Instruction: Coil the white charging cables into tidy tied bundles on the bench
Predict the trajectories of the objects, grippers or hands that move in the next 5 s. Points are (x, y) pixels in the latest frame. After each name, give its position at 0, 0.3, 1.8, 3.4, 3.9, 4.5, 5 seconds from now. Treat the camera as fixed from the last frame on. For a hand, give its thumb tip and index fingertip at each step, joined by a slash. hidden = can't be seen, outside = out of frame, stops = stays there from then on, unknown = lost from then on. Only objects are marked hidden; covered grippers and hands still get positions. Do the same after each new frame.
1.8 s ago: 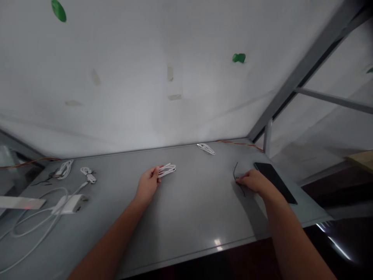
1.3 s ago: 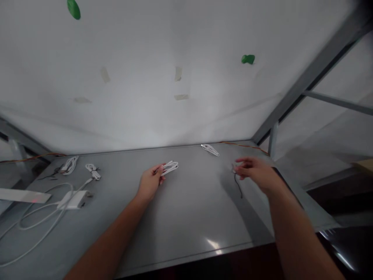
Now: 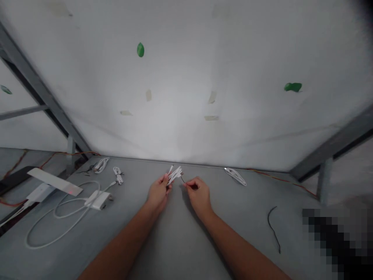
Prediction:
white charging cable: (174, 175) (183, 179) (179, 188) (178, 187) (177, 187) (178, 186) (183, 187)
black twist tie: (184, 180) (183, 183) (179, 186) (178, 187) (178, 187) (178, 186) (181, 185)
left hand: (173, 171)/(175, 175) (179, 176)/(181, 177) (177, 186)/(181, 191) (178, 185)/(180, 186) (180, 182)/(179, 186) (182, 183)/(182, 184) (181, 187)/(186, 185)
right hand: (185, 183)/(186, 187) (185, 184)/(184, 190) (183, 190)/(179, 193) (182, 187)/(177, 192) (183, 187)/(177, 191) (182, 185)/(182, 187) (182, 182)/(186, 183)

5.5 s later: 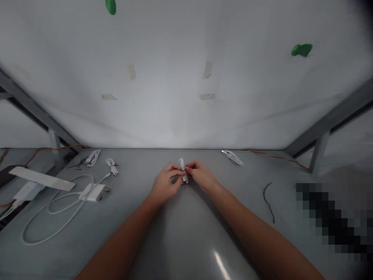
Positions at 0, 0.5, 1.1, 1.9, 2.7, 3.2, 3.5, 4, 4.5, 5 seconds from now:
white charging cable: (184, 170) (184, 168) (184, 168) (184, 168) (184, 168) (184, 168) (184, 168) (186, 169) (144, 160) (126, 166)
white charging cable: (233, 158) (233, 158) (233, 158) (233, 158) (233, 158) (233, 158) (233, 158) (233, 158) (215, 159) (182, 174)
left hand: (182, 176)/(186, 177) (177, 169)/(178, 165) (170, 168)/(170, 161) (173, 171)/(172, 160) (173, 171)/(172, 160) (174, 171)/(172, 160) (174, 171)/(172, 160) (180, 175)/(186, 166) (159, 169)/(159, 167) (179, 171)/(175, 177)
right hand: (182, 167)/(186, 169) (190, 162)/(190, 162) (195, 169)/(195, 158) (194, 169)/(194, 158) (194, 169)/(194, 159) (193, 169)/(194, 159) (194, 169)/(194, 159) (211, 164)/(212, 156) (216, 167)/(213, 161) unknown

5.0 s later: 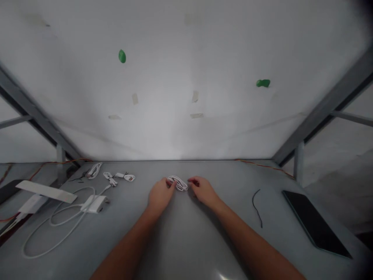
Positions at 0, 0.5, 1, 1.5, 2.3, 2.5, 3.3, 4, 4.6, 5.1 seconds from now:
white charging cable: (178, 184) (182, 182) (184, 180) (186, 179) (183, 179) (184, 179) (181, 182) (181, 185) stops
left hand: (176, 181)/(172, 187) (185, 185)/(182, 187) (187, 182)/(185, 183) (187, 184)/(186, 181) (177, 191)/(180, 177) (175, 190)/(179, 180) (179, 178)/(180, 180) (183, 180)/(181, 179) (184, 181)/(183, 183) (183, 181)/(185, 184)

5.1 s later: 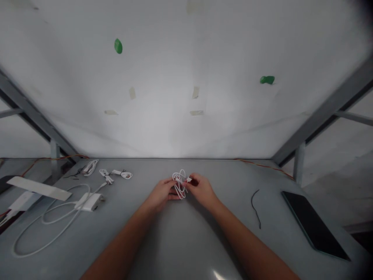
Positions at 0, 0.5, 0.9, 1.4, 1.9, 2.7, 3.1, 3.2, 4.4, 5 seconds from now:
white charging cable: (180, 184) (183, 180) (181, 183) (183, 183) (181, 190) (185, 182) (188, 180) (187, 179) (188, 188) (179, 187)
left hand: (181, 180)/(183, 183) (185, 186)/(187, 181) (182, 185)/(184, 187) (172, 188)/(182, 186) unknown
right hand: (183, 182)/(187, 185) (182, 183)/(189, 185) (180, 188)/(186, 187) (178, 192)/(184, 176) (181, 183)/(184, 186) (190, 173)/(193, 178) (192, 172)/(195, 175) unknown

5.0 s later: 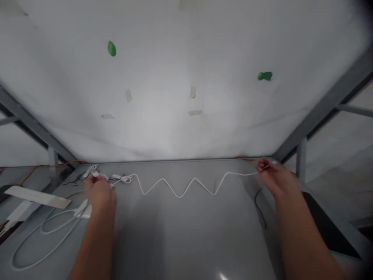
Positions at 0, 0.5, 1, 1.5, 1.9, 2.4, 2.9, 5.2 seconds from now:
white charging cable: (181, 189) (182, 187) (183, 186) (182, 181) (181, 185) (185, 185) (188, 197) (182, 182)
left hand: (103, 170)/(104, 166) (136, 167)/(136, 168) (178, 184)/(179, 184) (180, 188)/(184, 188) (163, 173)/(161, 172) (156, 179)/(157, 178) (182, 190)/(184, 192) (177, 180)/(179, 176)
right hand: (268, 156)/(269, 162) (230, 164)/(232, 169) (194, 184)/(196, 183) (190, 188)/(191, 187) (199, 178)/(205, 181) (208, 182)/(215, 181) (186, 199)/(188, 190) unknown

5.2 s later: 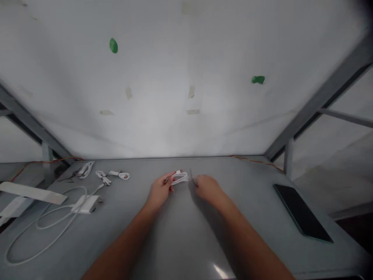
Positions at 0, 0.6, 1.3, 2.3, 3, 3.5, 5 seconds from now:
white charging cable: (180, 178) (180, 178) (174, 180) (180, 185) (182, 184) (180, 185) (176, 185)
black twist tie: hidden hidden (165, 180) (180, 182) (182, 181) (180, 180) (177, 182)
left hand: (174, 176)/(177, 173) (176, 177)/(178, 176) (169, 176)/(169, 173) (176, 187)/(184, 181) (179, 187)/(185, 182) (178, 186)/(180, 182) (179, 179)/(183, 182)

